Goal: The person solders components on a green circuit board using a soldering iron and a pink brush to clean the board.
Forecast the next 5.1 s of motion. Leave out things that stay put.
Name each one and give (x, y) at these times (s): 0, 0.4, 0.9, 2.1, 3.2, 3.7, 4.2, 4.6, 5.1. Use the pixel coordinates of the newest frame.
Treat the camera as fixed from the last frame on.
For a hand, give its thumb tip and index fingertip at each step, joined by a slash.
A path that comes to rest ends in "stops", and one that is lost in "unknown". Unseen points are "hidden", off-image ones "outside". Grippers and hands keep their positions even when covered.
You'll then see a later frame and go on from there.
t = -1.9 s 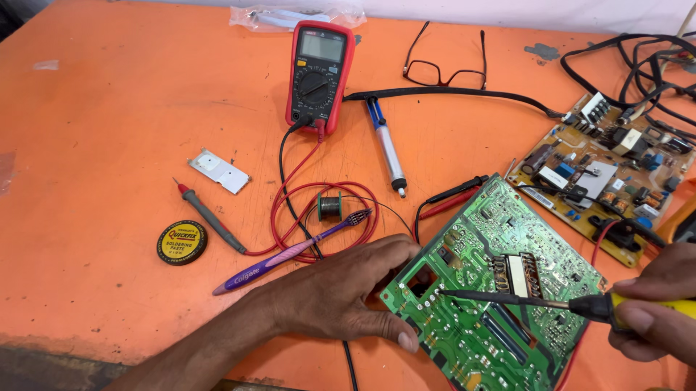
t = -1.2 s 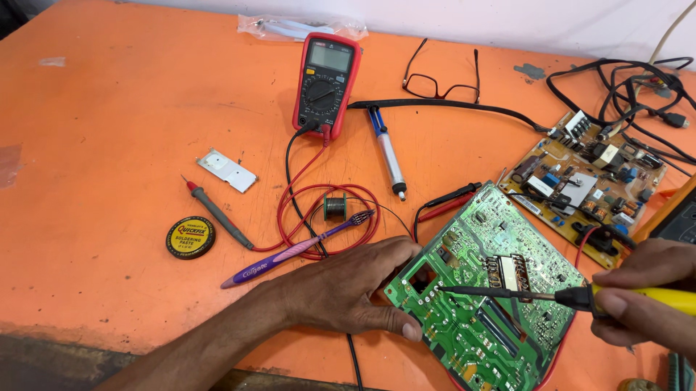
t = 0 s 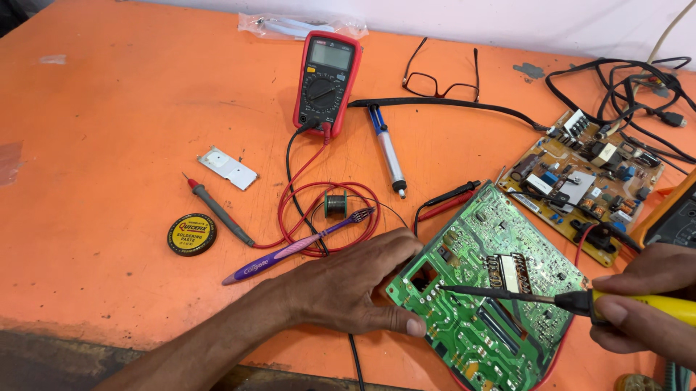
yellow-handled soldering iron: (579, 303) (575, 314) (570, 296) (579, 286) (577, 298) (572, 302) (591, 295) stops
right hand: (641, 273)/(607, 288) (639, 280)/(605, 304) (601, 321)/(599, 309) (621, 259)/(601, 271) (616, 300)/(613, 281) (612, 305)/(598, 277) (643, 306)/(624, 281) (639, 294)/(621, 271) (632, 310)/(617, 284)

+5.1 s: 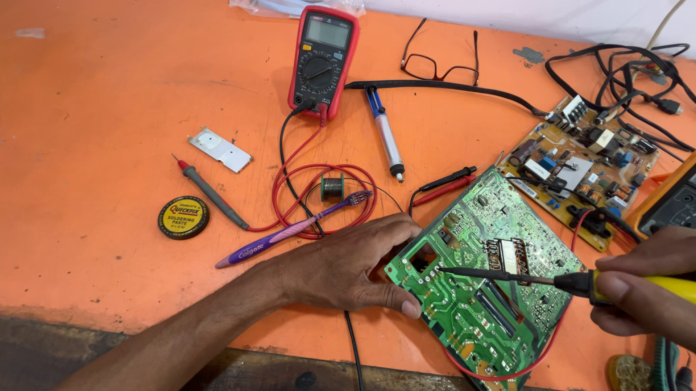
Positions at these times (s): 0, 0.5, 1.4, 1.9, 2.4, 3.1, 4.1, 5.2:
yellow-handled soldering iron: (577, 283) (559, 289) (548, 291) (579, 293) (573, 282) (553, 257) (554, 259) (605, 285)
left hand: (416, 322)/(422, 258) (411, 331)/(418, 261) (414, 328)/(418, 262) (417, 319)/(419, 260) (418, 321)/(420, 258) (414, 328)/(421, 258) (419, 325)/(424, 257) (418, 316)/(420, 243)
right hand: (622, 297)/(608, 273) (600, 299)/(599, 294) (555, 315)/(555, 274) (608, 312)/(610, 287) (603, 296)/(605, 277) (564, 258)/(568, 234) (560, 269)/(556, 245) (666, 278)/(654, 268)

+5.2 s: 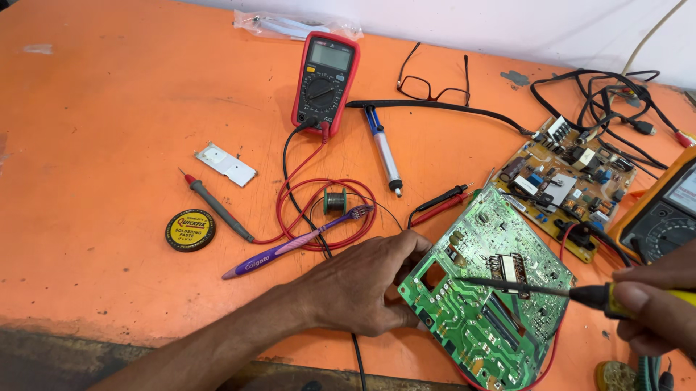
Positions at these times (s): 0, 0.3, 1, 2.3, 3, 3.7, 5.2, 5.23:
yellow-handled soldering iron: (593, 296) (590, 303) (648, 323) (592, 351) (591, 345) (593, 337) (588, 331) (588, 331)
left hand: (425, 325)/(425, 255) (423, 306)/(423, 258) (450, 329)/(458, 269) (431, 343)/(431, 267) (432, 346)/(428, 269) (431, 343)/(429, 266) (431, 335)/(426, 264) (432, 335)/(427, 264)
right hand: (648, 289)/(637, 280) (636, 294)/(629, 287) (647, 308)/(637, 294) (638, 348)/(630, 319) (643, 353)/(633, 327) (653, 347)/(638, 326) (623, 327)/(631, 301) (623, 328)/(631, 301)

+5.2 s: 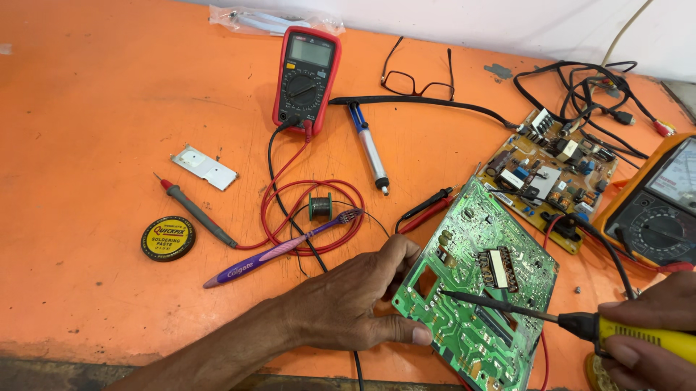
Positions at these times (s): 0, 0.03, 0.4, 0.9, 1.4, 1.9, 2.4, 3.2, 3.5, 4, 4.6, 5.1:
yellow-handled soldering iron: (581, 325) (581, 325) (581, 328) (582, 331) (570, 364) (563, 346) (564, 359) (566, 349) (564, 338) (563, 336) (573, 336) (580, 318)
left hand: (429, 342)/(419, 266) (429, 342)/(420, 266) (412, 340)/(415, 275) (424, 356)/(415, 265) (426, 346)/(418, 264) stops
right hand: (615, 320)/(622, 293) (616, 320)/(622, 294) (619, 323)/(623, 297) (623, 327)/(625, 303) (610, 355)/(607, 333) (606, 351)/(597, 348) (608, 347)/(581, 356) (608, 341)/(594, 352) (609, 331)/(599, 341) (601, 323)/(583, 344) (618, 334)/(603, 341) (627, 315)/(622, 298)

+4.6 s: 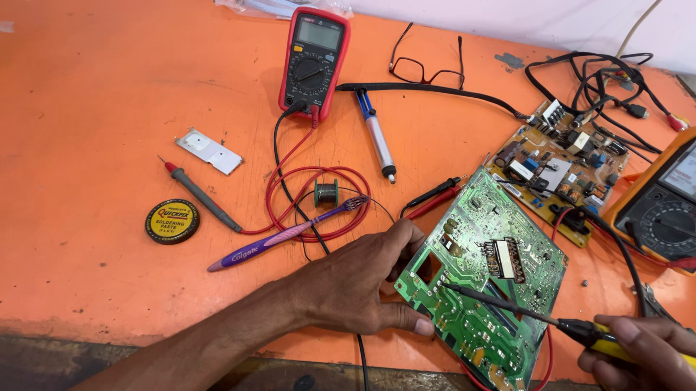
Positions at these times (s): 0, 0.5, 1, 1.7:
yellow-handled soldering iron: (577, 330) (586, 312) (577, 289) (562, 270)
right hand: (623, 329)/(608, 336) (634, 310)/(630, 293) (622, 304)/(600, 271) (589, 269)/(590, 254)

